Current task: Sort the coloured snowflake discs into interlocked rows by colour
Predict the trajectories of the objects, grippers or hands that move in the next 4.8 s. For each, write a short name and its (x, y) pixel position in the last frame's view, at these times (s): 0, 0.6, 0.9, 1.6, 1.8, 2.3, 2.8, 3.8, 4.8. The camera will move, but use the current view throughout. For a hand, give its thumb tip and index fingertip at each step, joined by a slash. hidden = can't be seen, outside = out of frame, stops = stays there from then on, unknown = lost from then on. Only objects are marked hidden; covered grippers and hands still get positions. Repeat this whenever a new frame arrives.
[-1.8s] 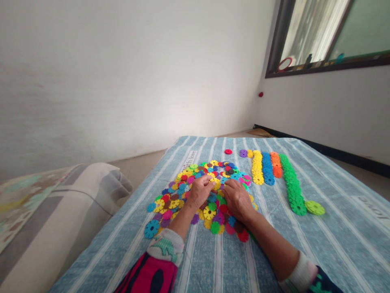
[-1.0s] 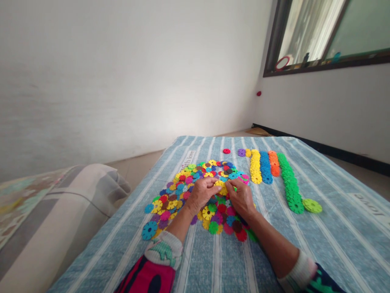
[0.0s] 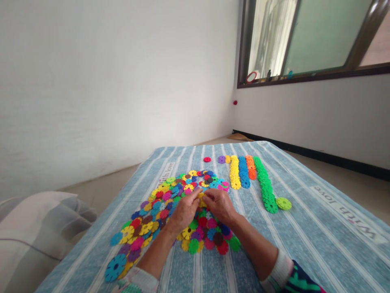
small stack of yellow snowflake discs: (202, 199) (223, 187) (235, 187) (235, 188) (235, 189) (233, 192) stops
left hand: (200, 199)/(205, 190) (200, 200)/(203, 190) (200, 199)/(203, 193) (198, 199)/(201, 194) (198, 199)/(201, 195) (189, 195)/(193, 193) (185, 200)/(189, 199) (199, 210)/(204, 212) (177, 221)/(179, 215)
right hand: (205, 197)/(205, 204) (227, 185)/(223, 188) (238, 184)/(235, 183) (238, 186)/(237, 180) (238, 187)/(237, 181) (239, 185)/(238, 182) (235, 184)/(233, 186) (210, 209)/(208, 212) (216, 200)/(216, 207)

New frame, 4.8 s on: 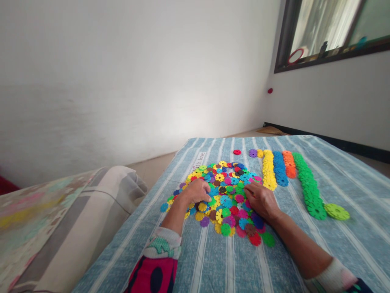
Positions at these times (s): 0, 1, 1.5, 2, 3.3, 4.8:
blue snowflake disc: hidden (204, 186) (209, 185) (216, 185) (236, 184) hidden
left hand: (209, 200)/(210, 196) (206, 178)/(206, 181) (211, 180)/(211, 180) (214, 179)/(214, 178) (226, 187)/(226, 185) (223, 186)/(223, 186)
right hand: (246, 189)/(246, 196) (201, 211)/(200, 211) (210, 203)/(198, 199) (217, 194)/(212, 182) (240, 183)/(237, 182) (268, 176)/(266, 175)

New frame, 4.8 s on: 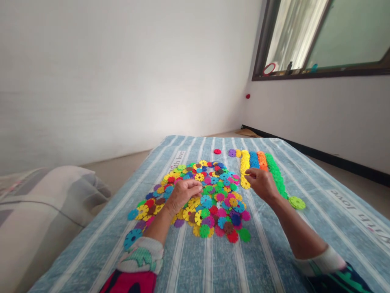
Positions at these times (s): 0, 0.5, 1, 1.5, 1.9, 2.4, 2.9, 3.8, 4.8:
small stack of light blue snowflake discs: (207, 201) (207, 201) (207, 202) (205, 200) (208, 205) (211, 202) (232, 182) (235, 182) (231, 183)
left hand: (202, 188)/(202, 188) (204, 194)/(204, 194) (205, 204)/(204, 200) (204, 197)/(198, 200) (211, 199)/(208, 202) (215, 199)/(213, 203) (207, 185)/(206, 190) (213, 176)/(212, 182) (229, 176)/(229, 181)
right hand: (245, 176)/(243, 176) (212, 211)/(215, 212) (211, 211)/(215, 212) (214, 204)/(214, 205) (216, 202)/(212, 206) (215, 202)/(212, 203) (233, 181)/(235, 185) (236, 180)/(238, 183) unknown

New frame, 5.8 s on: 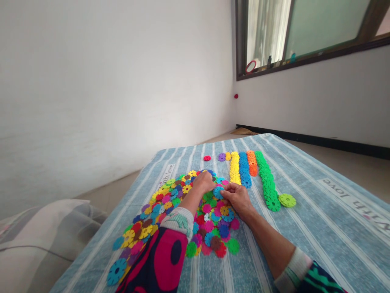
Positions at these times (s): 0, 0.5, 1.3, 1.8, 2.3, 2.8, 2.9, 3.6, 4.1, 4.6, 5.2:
small stack of light blue snowflake discs: (219, 192) (219, 192) (216, 197) (217, 199) (217, 199) (217, 200) (217, 200) (216, 201) (228, 188) (246, 185) (247, 186)
left hand: (213, 186)/(212, 186) (202, 180)/(205, 183) (212, 188)/(217, 193) (213, 193)/(217, 197) (216, 197)/(218, 197) (215, 197)/(218, 196) (215, 197)/(218, 195) (215, 198)/(219, 195) (216, 198)/(218, 194) (216, 198)/(219, 197) (216, 199)/(219, 200)
right hand: (220, 191)/(224, 193) (220, 191)/(224, 193) (217, 195)/(219, 193) (217, 198)/(217, 196) (215, 198)/(219, 196) (215, 198)/(219, 196) (215, 199)/(219, 197) (216, 199)/(217, 197) (230, 184)/(232, 184) (249, 182)/(248, 180) (251, 185)/(245, 179)

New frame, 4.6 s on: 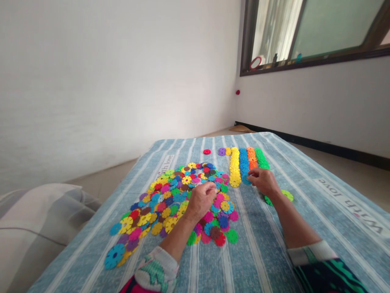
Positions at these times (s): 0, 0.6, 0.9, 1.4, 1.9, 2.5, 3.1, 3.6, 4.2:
left hand: (216, 191)/(219, 190) (216, 191)/(218, 193) (216, 192)/(219, 193) (215, 191)/(218, 193) (218, 196)/(220, 197) (210, 190)/(214, 194) (233, 217)/(233, 214) (225, 201)/(227, 186) (221, 190)/(223, 184)
right hand: (248, 177)/(247, 175) (249, 180)/(244, 174) (249, 181)/(245, 175) (254, 174)/(250, 171) (250, 171)/(247, 172) (234, 183)/(232, 186) (234, 184)/(231, 186) (228, 185)/(227, 188) (220, 193)/(223, 196)

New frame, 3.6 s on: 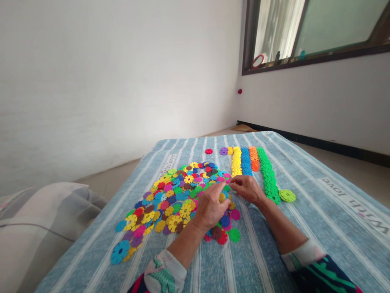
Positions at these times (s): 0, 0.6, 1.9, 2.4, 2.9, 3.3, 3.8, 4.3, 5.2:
small stack of light blue snowflake discs: hidden (222, 192) (222, 193) (223, 187) (221, 192) (222, 190) (222, 189) (224, 189) (234, 179)
left hand: (227, 200)/(228, 185) (223, 189)/(224, 183) (227, 169)/(224, 166) (214, 172)/(213, 173) (219, 190)/(218, 193) (197, 177)/(198, 180) (205, 183)/(203, 182) (207, 176)/(205, 175) (216, 186)/(216, 188)
right hand: (230, 184)/(229, 187) (222, 191)/(225, 195) (220, 189)/(224, 193) (222, 185)/(225, 188) (222, 192)/(222, 189) (223, 190)/(226, 190) (223, 189)/(226, 190) (224, 189)/(226, 189) (234, 180)/(235, 179)

